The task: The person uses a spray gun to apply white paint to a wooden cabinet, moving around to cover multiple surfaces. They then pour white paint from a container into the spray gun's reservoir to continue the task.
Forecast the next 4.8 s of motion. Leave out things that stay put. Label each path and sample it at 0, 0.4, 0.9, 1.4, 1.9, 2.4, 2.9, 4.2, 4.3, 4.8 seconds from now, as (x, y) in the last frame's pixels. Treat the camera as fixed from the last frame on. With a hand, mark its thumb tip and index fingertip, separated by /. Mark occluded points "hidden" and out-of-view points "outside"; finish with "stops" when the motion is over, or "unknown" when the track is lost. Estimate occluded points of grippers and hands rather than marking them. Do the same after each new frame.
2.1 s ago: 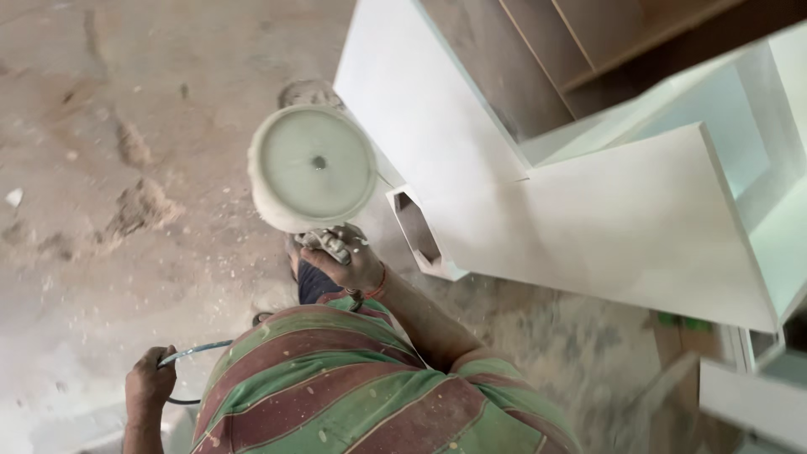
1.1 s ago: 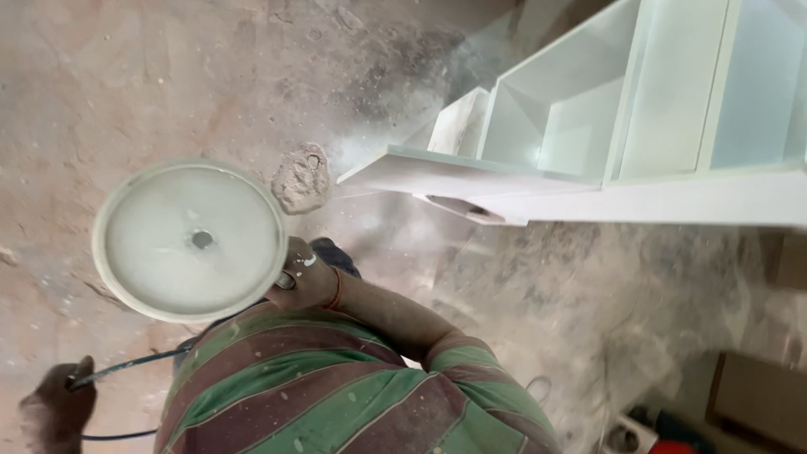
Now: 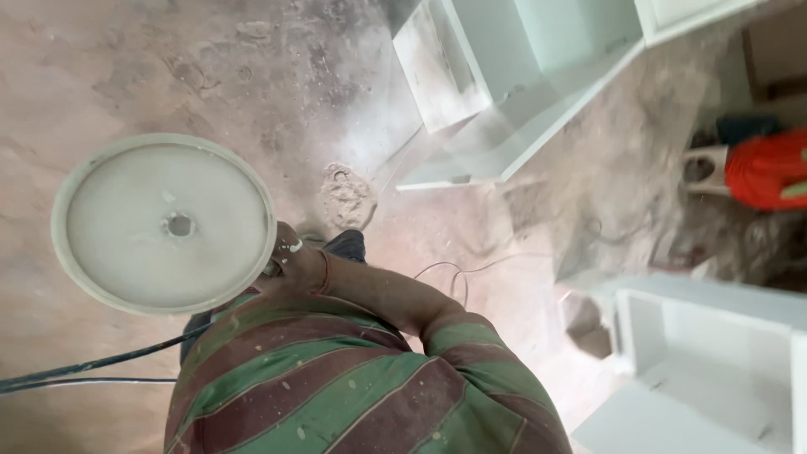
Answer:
spray gun with white paint cup: (174, 227) (171, 256) (290, 227) (298, 177) (343, 42) (393, 26) (422, 13) (469, 48) (460, 70) (462, 71)
thin blue air hose: (88, 366) (25, 323) (125, 348) (117, 299) (104, 154) outside outside outside outside outside
left hand: (51, 334)/(33, 341) outside (127, 345)/(132, 340) (105, 284)/(101, 297) (100, 126)/(101, 141) outside outside outside outside outside
right hand: (242, 272)/(237, 254) (199, 297)/(190, 273) (254, 282)/(256, 261) (264, 236)/(262, 218) (297, 92)/(300, 83) (325, 33)/(331, 14) outside (447, 2)/(458, 19) (441, 27)/(447, 42) (443, 31)/(445, 46)

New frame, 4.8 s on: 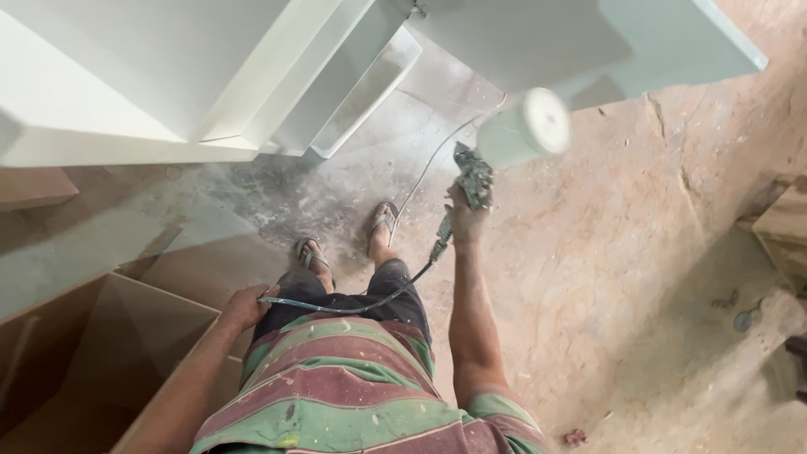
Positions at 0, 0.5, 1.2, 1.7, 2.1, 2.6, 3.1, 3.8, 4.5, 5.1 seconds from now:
spray gun with white paint cup: (494, 149) (623, 297) (520, 164) (641, 306) (523, 157) (599, 235) (574, 204) (604, 247) (537, 171) (646, 296)
thin blue air hose: (330, 310) (336, 303) (332, 310) (347, 298) (336, 302) (317, 301) (345, 304) (316, 301) (344, 304) (330, 308)
left hand: (282, 285)/(274, 294) (286, 271)/(276, 280) (286, 278)/(277, 286) (297, 270)/(286, 276) (289, 273)/(277, 282) (294, 271)/(282, 279) (298, 278)/(291, 279) (299, 273)/(290, 280) (294, 274)/(281, 284) (302, 278)/(291, 285)
right hand: (452, 182)/(464, 174) (562, 284)/(571, 247) (474, 194)/(486, 185) (557, 276)/(584, 258) (476, 186)/(488, 178) (523, 244)/(555, 238) (508, 217)/(521, 209) (526, 250)/(548, 242) (491, 185)/(503, 180) (558, 273)/(577, 268)

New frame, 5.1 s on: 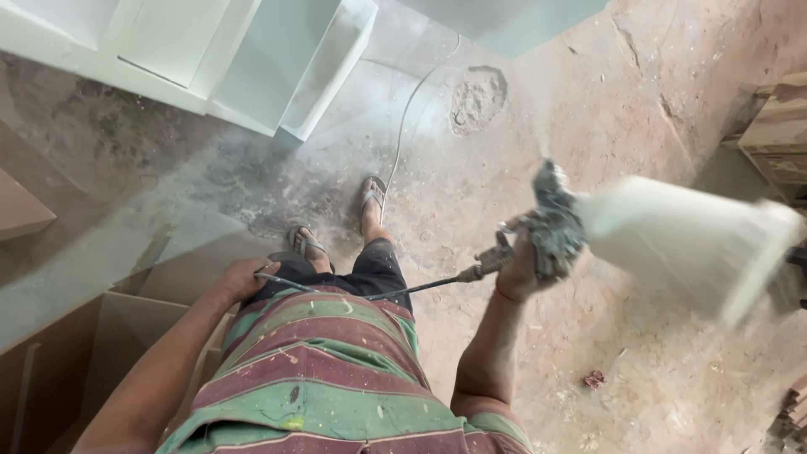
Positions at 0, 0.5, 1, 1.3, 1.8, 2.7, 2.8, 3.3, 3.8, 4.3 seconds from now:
spray gun with white paint cup: (612, 233) (524, 143) (564, 172) (642, 268) (530, 137) (649, 255) (604, 199) (557, 151) (685, 305) (546, 151)
thin blue air hose: (315, 290) (332, 287) (311, 289) (329, 289) (339, 281) (345, 287) (334, 286) (328, 282) (345, 285) (342, 282)
left hand: (283, 263)/(273, 271) (280, 262)/(272, 272) (284, 263)/(277, 270) (291, 264)/(282, 270) (289, 263)/(279, 273) (298, 262)/(288, 269) (296, 261)/(286, 270) (295, 259)/(285, 269) (300, 261)/(288, 269) (293, 257)/(280, 270)
right hand: (529, 223)/(546, 215) (475, 165)/(488, 160) (497, 188)/(512, 184) (571, 265)/(600, 244) (485, 153)/(498, 148) (571, 229)/(585, 223) (535, 202)/(543, 199) (508, 174)/(521, 169) (591, 274)/(642, 263) (503, 166)/(514, 164)

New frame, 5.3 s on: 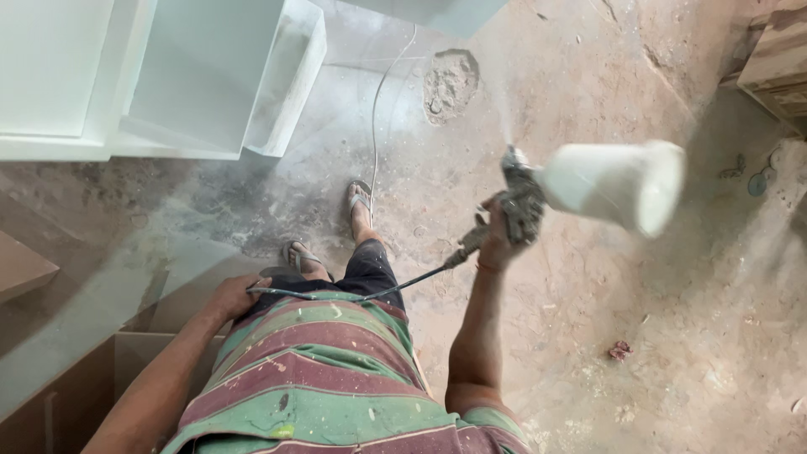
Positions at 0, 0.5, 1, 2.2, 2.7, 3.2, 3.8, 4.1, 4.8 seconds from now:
spray gun with white paint cup: (561, 189) (529, 154) (654, 277) (665, 324) (538, 159) (639, 260) (586, 189) (546, 157) (784, 349)
thin blue air hose: (315, 298) (308, 292) (340, 293) (343, 294) (331, 295) (321, 296) (332, 292) (337, 292) (393, 297)
left hand: (275, 277)/(266, 286) (275, 273)/(265, 283) (282, 275)/(274, 281) (284, 279)/(276, 286) (277, 277)/(266, 284) (285, 281)/(276, 285) (289, 275)/(278, 281) (292, 273)/(281, 280) (336, 275)/(330, 275)
right hand: (497, 199)/(511, 192) (483, 179)/(492, 174) (555, 254)/(584, 244) (580, 282)/(606, 268) (492, 181)/(503, 177) (557, 254)/(584, 243) (527, 202)/(536, 197) (502, 181)/(513, 177) (666, 311)/(733, 295)

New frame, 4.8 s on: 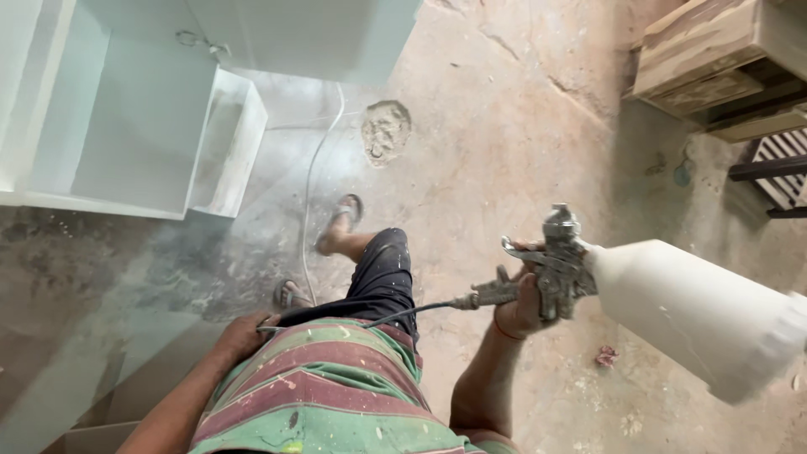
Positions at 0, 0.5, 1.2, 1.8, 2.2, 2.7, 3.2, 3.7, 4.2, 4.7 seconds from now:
spray gun with white paint cup: (618, 280) (599, 154) (630, 114) (680, 62) (686, 9) (576, 47) (548, 52) outside outside outside
thin blue air hose: (340, 328) (355, 274) (396, 255) (412, 215) (475, 231) (507, 255) (512, 254) (515, 229) (527, 180) (590, 37)
left hand: (281, 315)/(276, 318) (346, 263)/(338, 276) (384, 241)/(369, 244) (406, 201)/(394, 208) (458, 220)/(446, 230) (491, 251)/(483, 266) (500, 251)/(489, 263) (504, 224)/(489, 234) (492, 191)/(481, 208) (543, 71)/(524, 98)
right hand: (531, 271)/(578, 247) (544, 184)/(550, 166) (580, 154)/(583, 150) (627, 100)/(626, 72) (641, 60)/(638, 47) (571, 87)/(572, 80) (548, 91)/(547, 87) (679, 36)/(677, 14) outside outside

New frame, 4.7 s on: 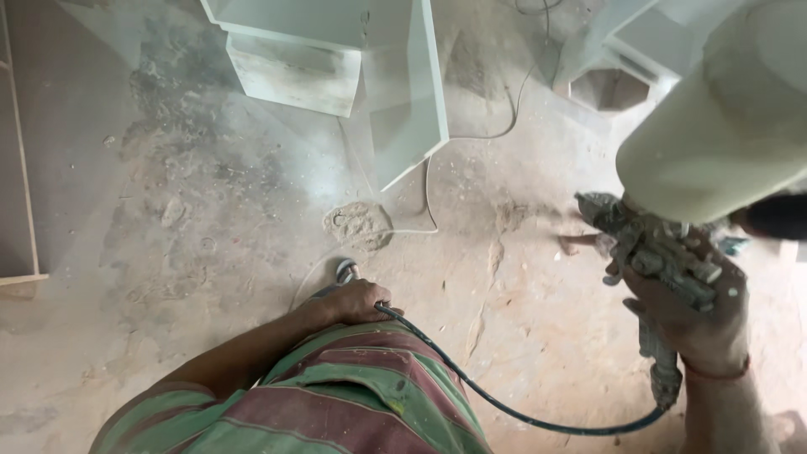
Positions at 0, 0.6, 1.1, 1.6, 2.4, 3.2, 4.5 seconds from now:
spray gun with white paint cup: (687, 183) outside (737, 122) (736, 112) (706, 44) (715, 87) (665, 8)
thin blue air hose: (448, 359) (459, 267) (436, 286) (436, 261) (506, 285) (529, 277) (581, 116)
left hand: (398, 314)/(376, 310) (394, 286)/(382, 288) (412, 312)/(398, 325) (437, 293)/(442, 317) (522, 292)/(525, 306) (530, 280)/(517, 291) (576, 96)/(561, 94)
right hand: (626, 274)/(637, 237) (629, 6)/outside (683, 170)/(689, 133) (686, 147)/(703, 113) (674, 95)/(679, 74) (691, 138)/(697, 124) (671, 60)/(671, 48)

